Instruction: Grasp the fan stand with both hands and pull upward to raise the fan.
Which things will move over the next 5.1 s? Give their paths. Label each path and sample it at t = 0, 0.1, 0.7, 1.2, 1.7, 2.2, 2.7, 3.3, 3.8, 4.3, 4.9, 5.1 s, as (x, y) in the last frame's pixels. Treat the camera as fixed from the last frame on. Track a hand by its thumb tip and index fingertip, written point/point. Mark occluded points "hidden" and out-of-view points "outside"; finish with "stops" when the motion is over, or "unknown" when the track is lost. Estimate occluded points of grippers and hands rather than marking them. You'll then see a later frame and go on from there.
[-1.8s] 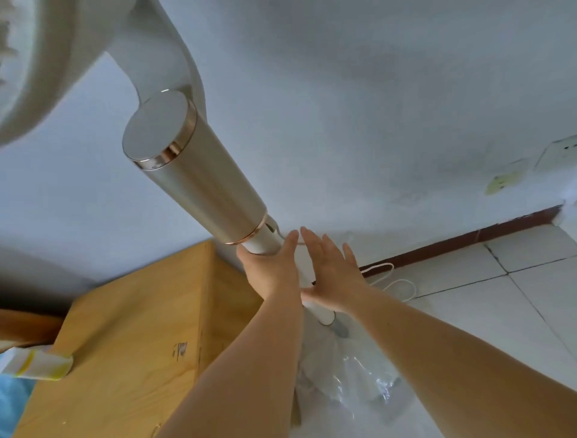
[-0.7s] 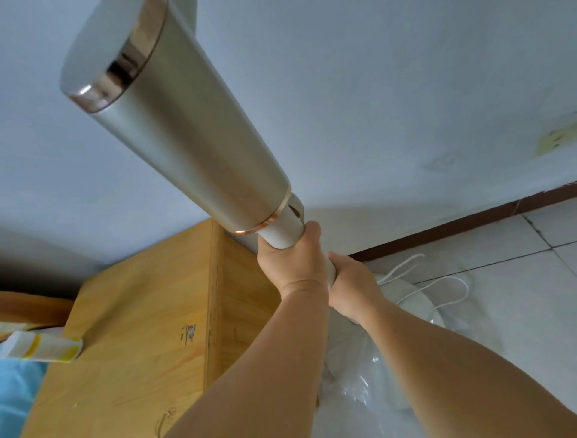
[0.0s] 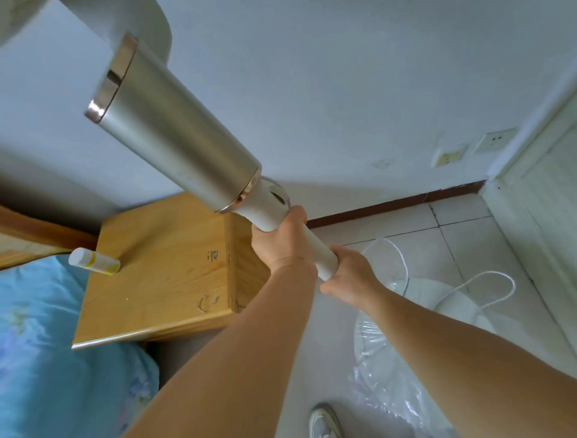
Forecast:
white pedestal fan: (229, 185) (207, 181) outside hidden hidden hidden hidden hidden hidden hidden hidden hidden
white power cord: (464, 284) (486, 283) outside hidden hidden hidden hidden hidden hidden hidden hidden hidden
left hand: (301, 214)/(287, 211) (293, 215)/(277, 212) outside unknown
right hand: (322, 289)/(317, 263) (326, 293)/(319, 267) (227, 419)/(206, 383) outside unknown

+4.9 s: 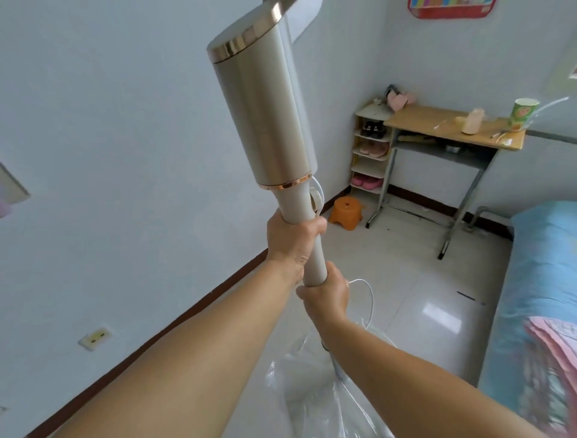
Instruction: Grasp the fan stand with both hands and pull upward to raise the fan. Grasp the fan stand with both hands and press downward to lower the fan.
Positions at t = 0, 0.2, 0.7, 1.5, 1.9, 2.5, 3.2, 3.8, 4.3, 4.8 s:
white pedestal fan: (286, 172) (305, 143) (313, 105) (321, 148) (323, 164) (322, 158) (320, 159) (317, 157) (318, 160) (321, 155)
white power cord: (371, 294) (367, 223) (345, 154) (342, 176) (338, 199) (336, 204) (321, 220) (341, 207) (335, 194) (331, 185)
left hand: (325, 228)/(314, 216) (335, 176)/(327, 168) (327, 121)/(323, 117) (330, 158)/(328, 155) (329, 181)/(327, 178) (327, 180)/(325, 177) (327, 177)/(323, 172) (327, 173)/(322, 170) (328, 167)/(311, 159) (330, 159)/(312, 149)
right hand: (302, 290)/(310, 278) (314, 234)/(319, 225) (312, 166)/(318, 159) (317, 183)/(323, 177) (317, 199)/(322, 194) (314, 195)/(320, 191) (311, 198)/(318, 193) (315, 191)/(321, 181) (319, 179)/(326, 161) (317, 170)/(328, 152)

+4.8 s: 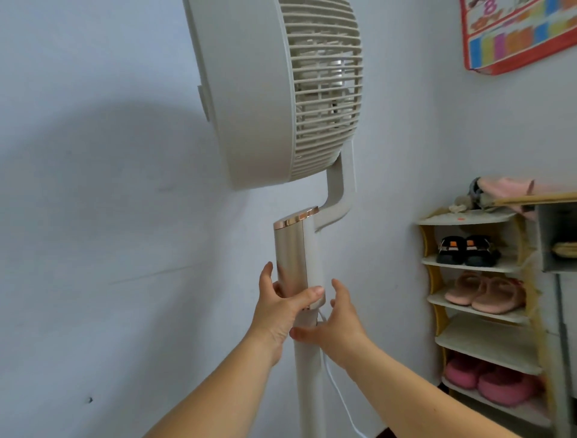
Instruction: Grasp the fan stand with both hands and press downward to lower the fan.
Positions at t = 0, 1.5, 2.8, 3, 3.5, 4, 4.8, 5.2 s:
white pedestal fan: (300, 275) (297, 247) (289, 245) (273, 246) (263, 249) (264, 260) (271, 256) (282, 255)
white power cord: (341, 397) (314, 366) (312, 385) (296, 383) (286, 388) outside (302, 395) (338, 389)
left hand: (322, 284)/(275, 257) (311, 257)/(301, 242) (316, 255)/(289, 237) (303, 253)/(270, 239) (291, 262)/(263, 245) (283, 277)/(268, 254) (298, 268)/(271, 250) (313, 257)/(277, 245)
right hand: (286, 328)/(331, 275) (274, 279)/(308, 255) (265, 297)/(295, 266) (252, 305)/(275, 269) (236, 304)/(268, 276) (232, 322)/(282, 272) (252, 314)/(281, 279) (275, 317)/(284, 274)

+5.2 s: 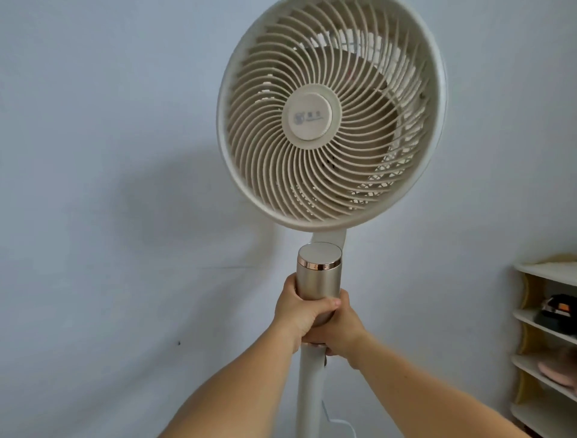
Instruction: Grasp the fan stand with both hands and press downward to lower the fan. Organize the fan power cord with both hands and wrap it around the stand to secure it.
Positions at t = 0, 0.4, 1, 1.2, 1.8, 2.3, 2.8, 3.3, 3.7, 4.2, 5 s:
white pedestal fan: (318, 287) (306, 282) (306, 281) (305, 283) (288, 286) (294, 292) (294, 291) (297, 295) (311, 289) (317, 291) (318, 292)
white power cord: (335, 421) (334, 423) (348, 430) (347, 429) (328, 437) (337, 429) (329, 424) (325, 421) hidden hidden outside
left hand: (342, 299)/(316, 276) (338, 296)/(309, 275) (341, 302)/(308, 280) (338, 303)/(306, 281) (323, 300)/(289, 284) (328, 316)/(295, 296) (328, 314)/(297, 292) (325, 325)/(298, 294) (340, 314)/(315, 288) (348, 313)/(319, 288) (344, 312)/(317, 303)
right hand: (300, 339)/(319, 302) (294, 335)/(310, 297) (290, 329)/(321, 309) (296, 331)/(319, 310) (287, 344)/(296, 311) (293, 339)/(301, 313) (290, 347)/(308, 318) (287, 341)/(308, 323) (305, 332)/(319, 311) (315, 336)/(325, 313) (342, 347)/(350, 318)

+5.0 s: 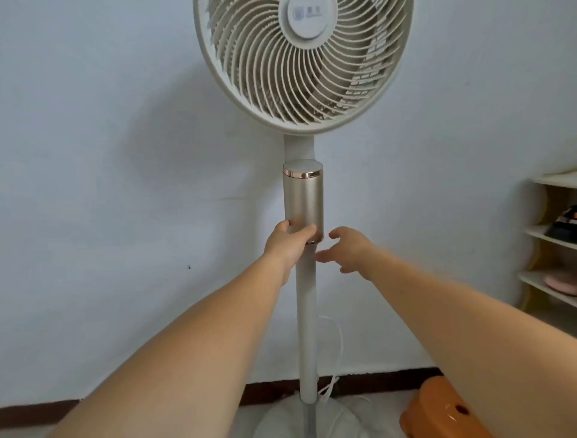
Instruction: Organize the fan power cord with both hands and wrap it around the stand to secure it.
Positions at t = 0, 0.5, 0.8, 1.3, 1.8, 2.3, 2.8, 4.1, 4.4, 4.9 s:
white pedestal fan: (304, 215) (311, 337) stops
white power cord: (340, 357) (340, 357) (340, 357) (340, 357) (331, 410) (337, 417) (353, 404) (377, 395) (376, 397) (401, 405)
left hand: (314, 224)/(294, 220) (313, 327)/(318, 326) (333, 377)/(346, 391) (338, 426)/(344, 428) outside/(340, 432) (349, 426)/(349, 414) (357, 398)/(356, 371) (376, 370)/(385, 374) (385, 363)/(390, 365) (379, 379)/(388, 390)
right hand: (316, 256)/(331, 235) (340, 351)/(343, 345) (354, 411)/(350, 405) (359, 431)/(356, 424) (352, 437)/(359, 433) (362, 418)/(360, 411) (385, 378)/(379, 380) (417, 379)/(407, 385) (380, 388)/(378, 390) (424, 363)/(418, 377)

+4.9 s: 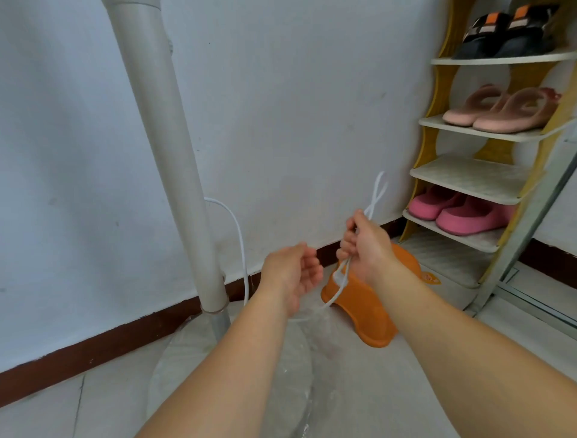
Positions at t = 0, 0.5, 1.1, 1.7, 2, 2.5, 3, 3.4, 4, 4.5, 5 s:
white power cord: (356, 239) (370, 225) (331, 254) (345, 232) (351, 222) (334, 219) (373, 202) (383, 203) (341, 184) (349, 157) (364, 55)
left hand: (304, 244)/(316, 253) (305, 284)/(313, 298) (323, 260)/(330, 253) (285, 250)/(276, 236) (279, 263)/(273, 259) (318, 208)/(332, 203) (283, 195)/(275, 169) (280, 202)/(290, 211) (327, 192)/(341, 178) (284, 171)/(285, 165) (268, 80)/(267, 83)
right hand: (354, 211)/(349, 227) (372, 192)/(367, 208) (324, 232)/(324, 252) (331, 225)/(330, 236) (332, 215)/(338, 232) (310, 238)/(310, 233) (362, 189)/(352, 215) (372, 180)/(367, 201) (326, 155)/(323, 187) (335, 138)/(323, 156) (347, 11)/(333, 34)

